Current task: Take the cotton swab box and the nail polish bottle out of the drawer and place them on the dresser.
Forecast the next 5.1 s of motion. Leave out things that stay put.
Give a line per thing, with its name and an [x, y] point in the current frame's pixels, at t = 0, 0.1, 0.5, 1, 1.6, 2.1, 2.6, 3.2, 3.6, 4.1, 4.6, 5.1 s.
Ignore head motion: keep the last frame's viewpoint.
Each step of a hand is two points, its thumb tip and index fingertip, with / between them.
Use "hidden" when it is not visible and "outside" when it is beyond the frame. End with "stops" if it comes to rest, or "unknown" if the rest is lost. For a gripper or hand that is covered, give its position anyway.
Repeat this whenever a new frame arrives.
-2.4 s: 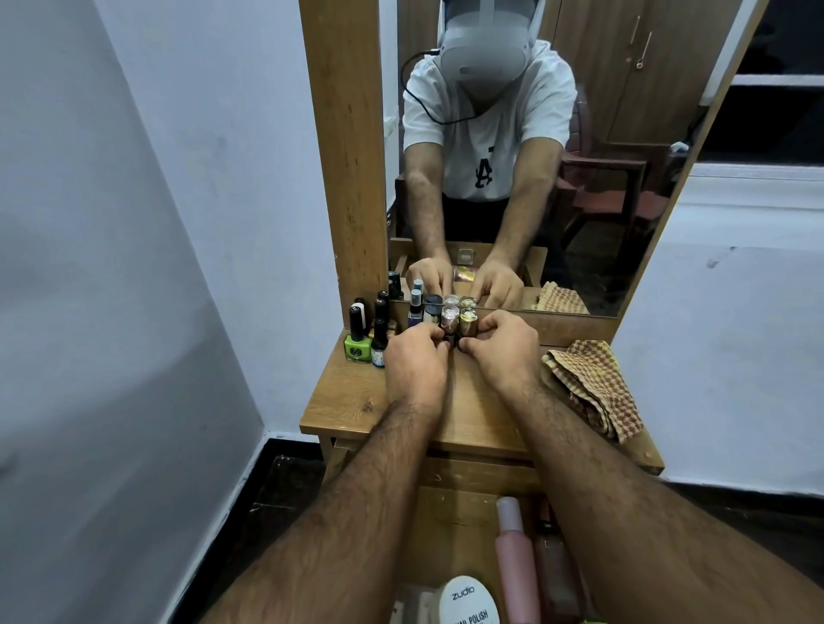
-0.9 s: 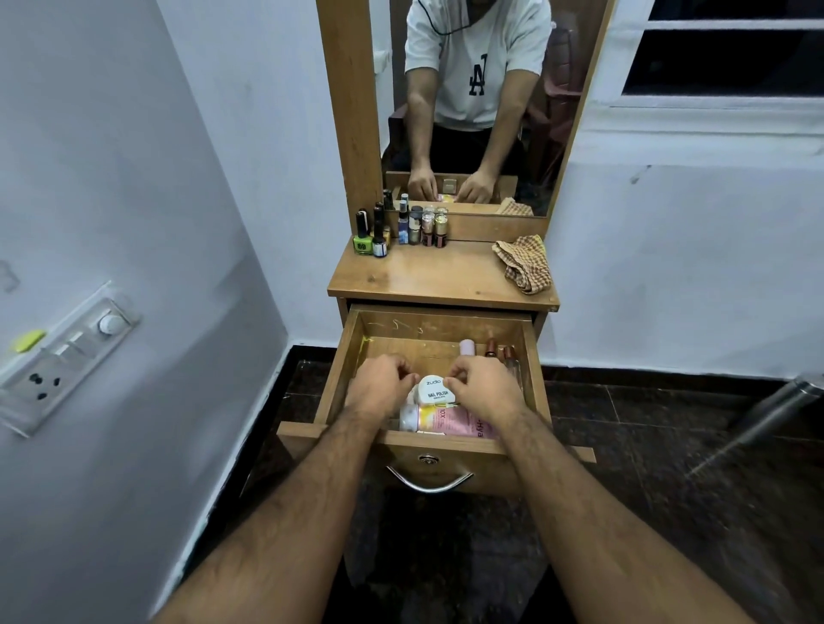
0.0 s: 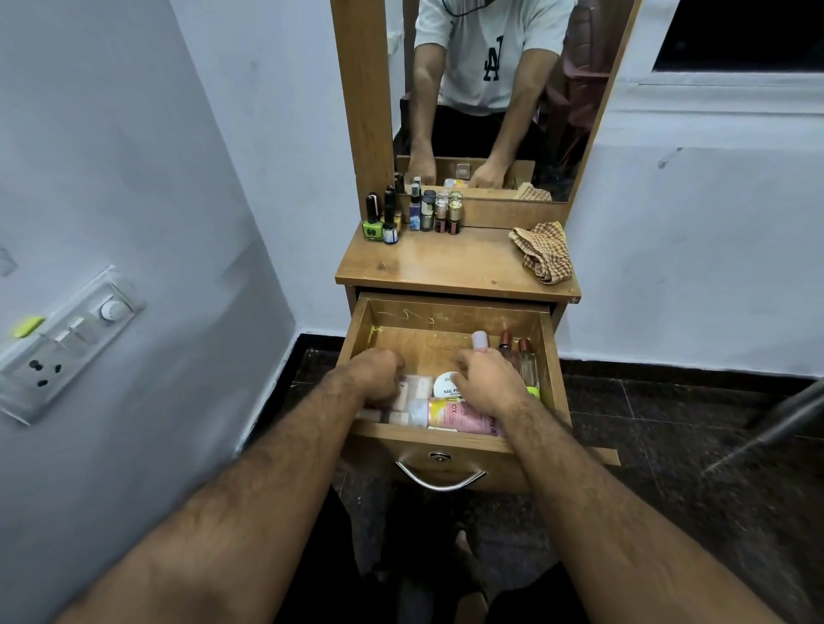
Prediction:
clear plastic swab box: [403, 400] [403, 400] [394, 395] [411, 347] [428, 317] [426, 257] stops
left hand: [392, 386]/[404, 368] [396, 399]/[405, 377] [400, 389]/[402, 371] [409, 327]/[408, 320] [399, 304]/[403, 307] [405, 275]/[394, 268] [414, 265]/[400, 265] [410, 265]/[396, 259] [407, 261]/[390, 255] [433, 351]/[429, 353] [439, 384]/[432, 384] [437, 383]/[432, 379]
right hand: [455, 371]/[456, 353] [455, 367]/[454, 349] [455, 363]/[453, 352] [442, 345]/[447, 343] [446, 326]/[445, 327] [444, 257]/[452, 259] [445, 249]/[450, 251] [442, 258]/[453, 259] [445, 250]/[461, 252] [465, 343]/[467, 352] [460, 372]/[470, 368] [450, 374]/[457, 367]

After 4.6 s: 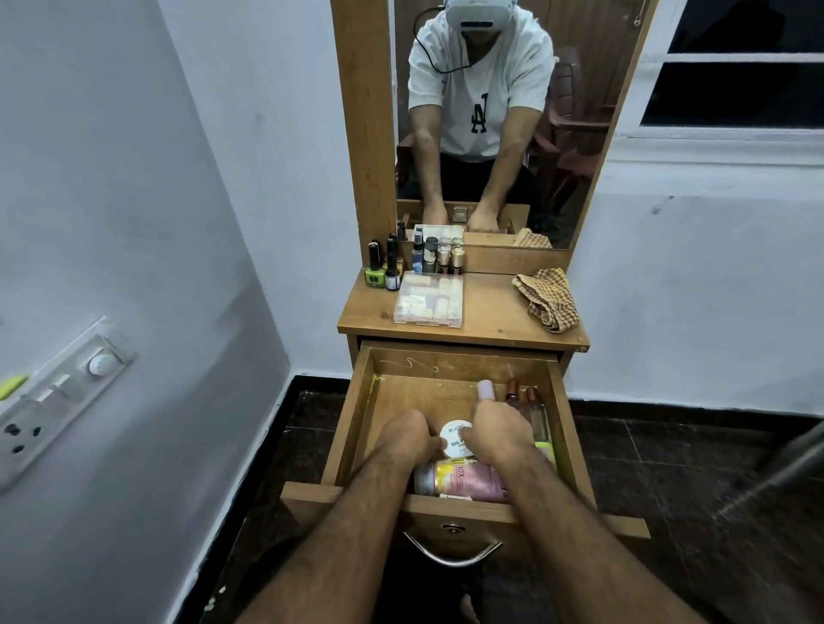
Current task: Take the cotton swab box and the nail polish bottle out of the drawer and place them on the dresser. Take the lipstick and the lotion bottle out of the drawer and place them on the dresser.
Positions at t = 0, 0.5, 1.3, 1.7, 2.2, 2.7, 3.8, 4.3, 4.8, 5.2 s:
round white jar: [456, 439] [458, 438] [436, 283] stops
pink Vaseline lotion tube: [466, 480] [466, 480] [466, 480] [466, 480] [466, 480] [466, 480] [473, 430] [434, 411] [441, 419] [428, 418]
yellow-capped lip balm stick: hidden hidden hidden hidden hidden hidden [506, 474] [506, 474] [491, 470] [500, 440]
left hand: [446, 438]/[438, 438] [444, 438]/[439, 434] [420, 286]/[417, 280] [417, 284]/[415, 284] [416, 277]/[414, 276] [475, 383]/[472, 380] [467, 433]/[461, 427] [433, 409]/[420, 396] [437, 407]/[433, 399] [454, 457]/[462, 438]
right hand: [468, 425]/[478, 420] [458, 428]/[466, 421] [451, 281]/[453, 285] [445, 273]/[447, 281] [470, 264]/[466, 282] [537, 337]/[533, 346] [535, 388]/[533, 396] [491, 437]/[495, 434] [479, 480]/[493, 459] [493, 438]/[505, 439]

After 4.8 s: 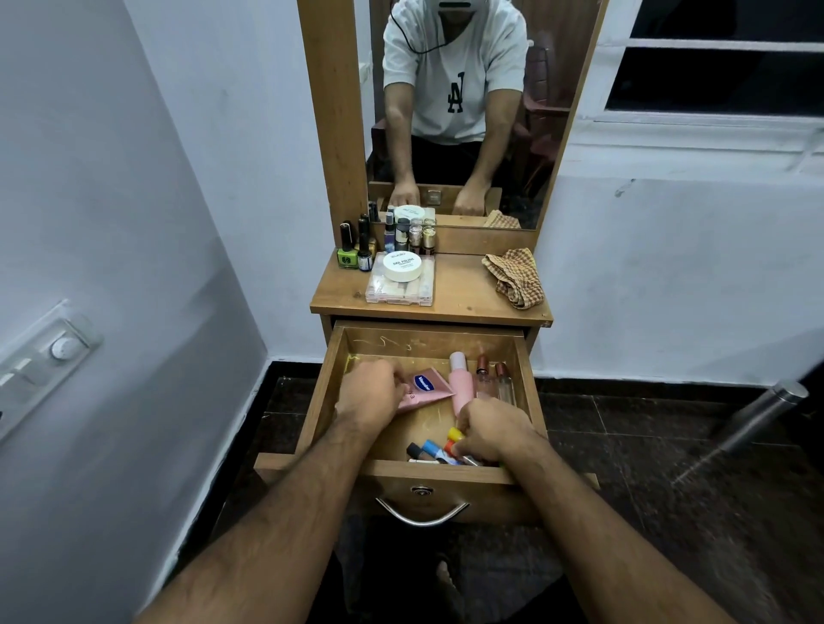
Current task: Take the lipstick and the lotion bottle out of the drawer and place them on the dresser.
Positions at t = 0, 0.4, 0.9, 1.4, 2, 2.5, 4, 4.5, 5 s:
blue lip balm stick: [439, 453] [439, 453] [442, 458] [420, 427] [411, 388] [343, 292] [363, 286] stops
red-capped lip balm stick: [460, 454] [460, 454] [460, 454] [457, 451] [452, 433] [419, 321] [403, 259] [380, 267] [351, 274]
yellow-capped lip balm stick: [460, 439] [468, 410] [470, 404] [457, 434] [456, 418] [432, 317] [414, 251] [391, 260] [384, 265]
left hand: [408, 382]/[405, 374] [425, 428]/[433, 411] [422, 445]/[435, 453] [407, 429]/[412, 419] [409, 401]/[406, 403] [349, 296]/[338, 306] [360, 276]/[351, 284] [350, 269]/[352, 279] [351, 275]/[352, 278]
right hand: [449, 449]/[463, 430] [462, 409]/[473, 410] [464, 394]/[473, 403] [450, 443]/[459, 427] [447, 429]/[451, 419] [418, 317]/[424, 311] [399, 255]/[412, 257] [377, 260]/[387, 263] [366, 260]/[375, 268]

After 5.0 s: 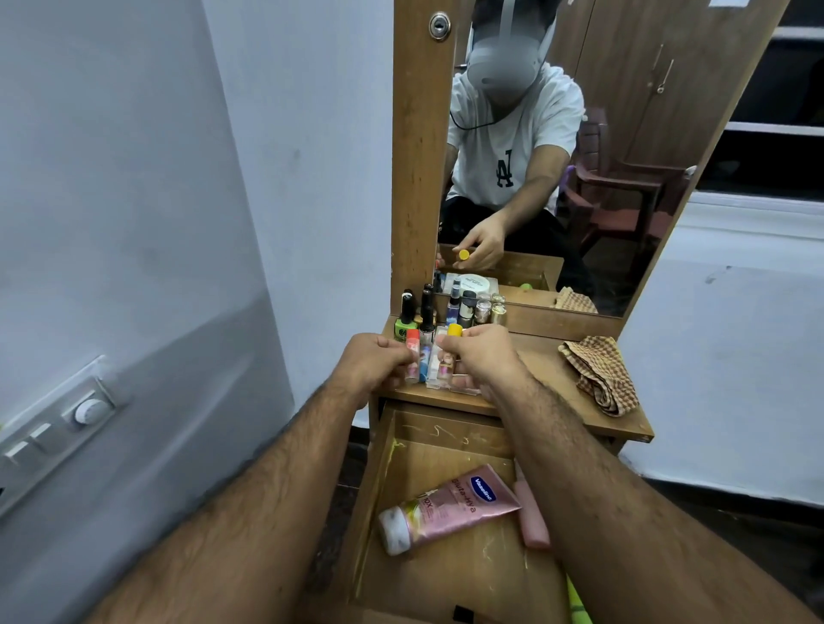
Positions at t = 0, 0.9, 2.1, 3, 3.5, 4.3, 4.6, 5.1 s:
yellow-capped lip balm stick: [453, 349] [445, 349] [397, 357] stops
brown lipstick with black cap: [467, 616] [467, 616] [467, 616] [467, 616] [467, 616] [486, 593] [485, 541] [413, 403]
left hand: [412, 355]/[412, 358] [399, 350]/[403, 354] [398, 352]/[389, 363] [383, 346]/[378, 350] [471, 538]/[469, 539] [468, 583]/[468, 574] [479, 523]/[464, 497] [418, 399]/[414, 404]
right hand: [432, 340]/[441, 349] [433, 336]/[447, 338] [454, 333]/[453, 344] [485, 370]/[489, 393] [505, 513]/[506, 518] [487, 607]/[499, 607] [486, 560]/[491, 556] [465, 427]/[463, 419]

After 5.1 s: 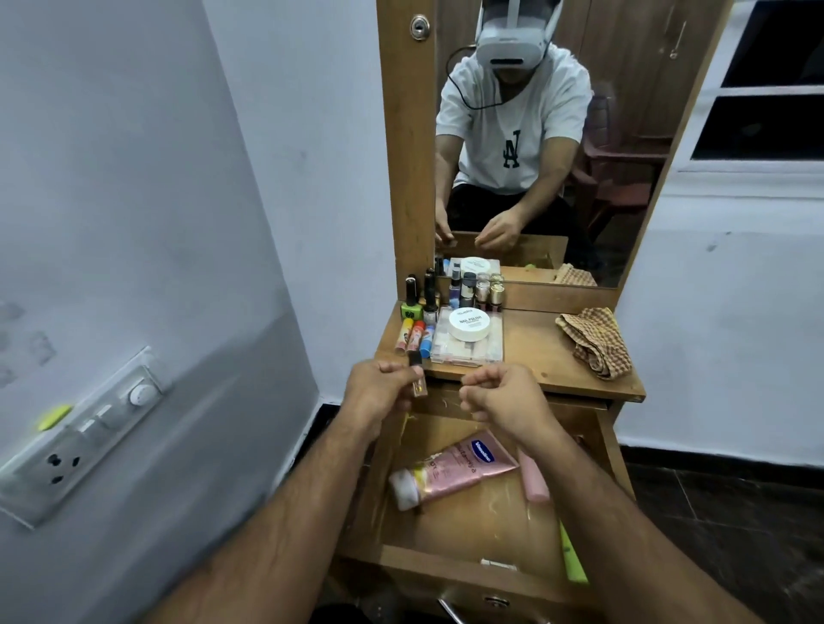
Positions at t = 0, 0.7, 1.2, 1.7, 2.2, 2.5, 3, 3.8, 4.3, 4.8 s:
brown lipstick with black cap: [417, 374] [392, 334] stops
pink bottle with white cap: [533, 476] [533, 476] [533, 476] [533, 476] [533, 476] [539, 466] [538, 463] [499, 443] stops
pink glass perfume bottle: [563, 466] [563, 466] [563, 466] [563, 466] [563, 466] [563, 466] [563, 466] [552, 454] [552, 446] [547, 447]
left hand: [422, 371]/[419, 375] [396, 328]/[388, 335] [392, 328]/[385, 336] [465, 424]/[467, 414] [511, 455]/[513, 452] [538, 455]/[522, 460] [551, 461]/[528, 468] [507, 466]/[491, 444] stops
right hand: [465, 393]/[463, 386] [498, 348]/[498, 345] [501, 349]/[501, 346] [507, 416]/[507, 419] [616, 450]/[607, 439] [589, 449]/[576, 449] [587, 456]/[575, 453] [546, 470]/[552, 456] [556, 463]/[553, 450] [543, 469]/[551, 449]

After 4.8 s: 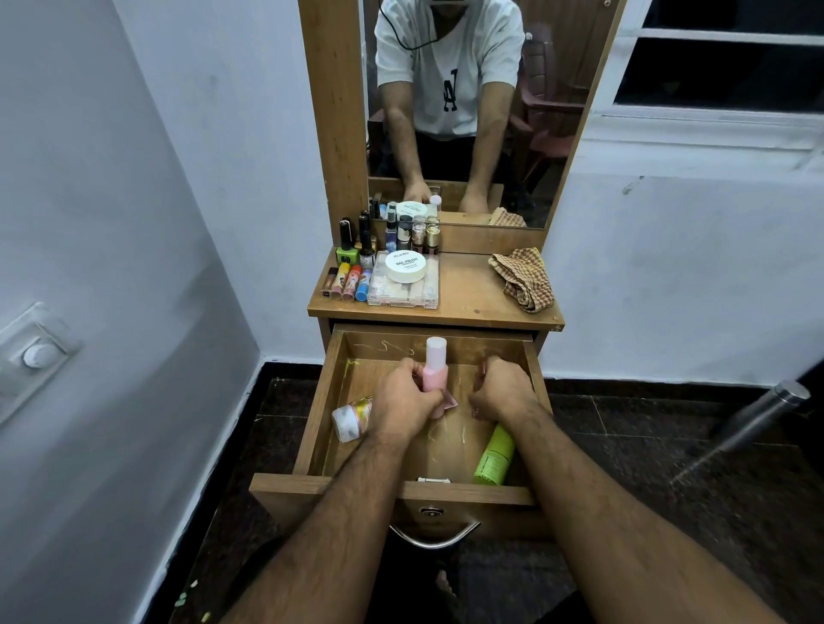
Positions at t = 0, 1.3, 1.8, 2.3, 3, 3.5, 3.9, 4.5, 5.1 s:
pink bottle with white cap: [435, 372] [437, 274] [447, 233] [460, 233] stops
pink glass perfume bottle: [480, 378] [493, 282] [481, 243] stops
clear vial with black cap: hidden hidden hidden hidden hidden hidden hidden [480, 379] [452, 391]
slim glass vial with red cap: [511, 397] [511, 397] [511, 397] [511, 397] [511, 397] [511, 397] hidden hidden [487, 374]
left hand: [445, 395]/[427, 376] [442, 287]/[428, 269] [449, 245]/[440, 233] [460, 246]/[453, 234] [457, 237]/[448, 228] [476, 265]/[469, 263] [457, 391]/[451, 390] [444, 390]/[450, 394] [451, 405]/[447, 390]
right hand: [477, 398]/[484, 380] [479, 288]/[497, 270] [469, 251]/[486, 238] [468, 247]/[490, 233] [473, 244]/[490, 229] [499, 254]/[500, 257] [518, 377]/[508, 373] [479, 380]/[487, 386] [499, 366]/[493, 359]

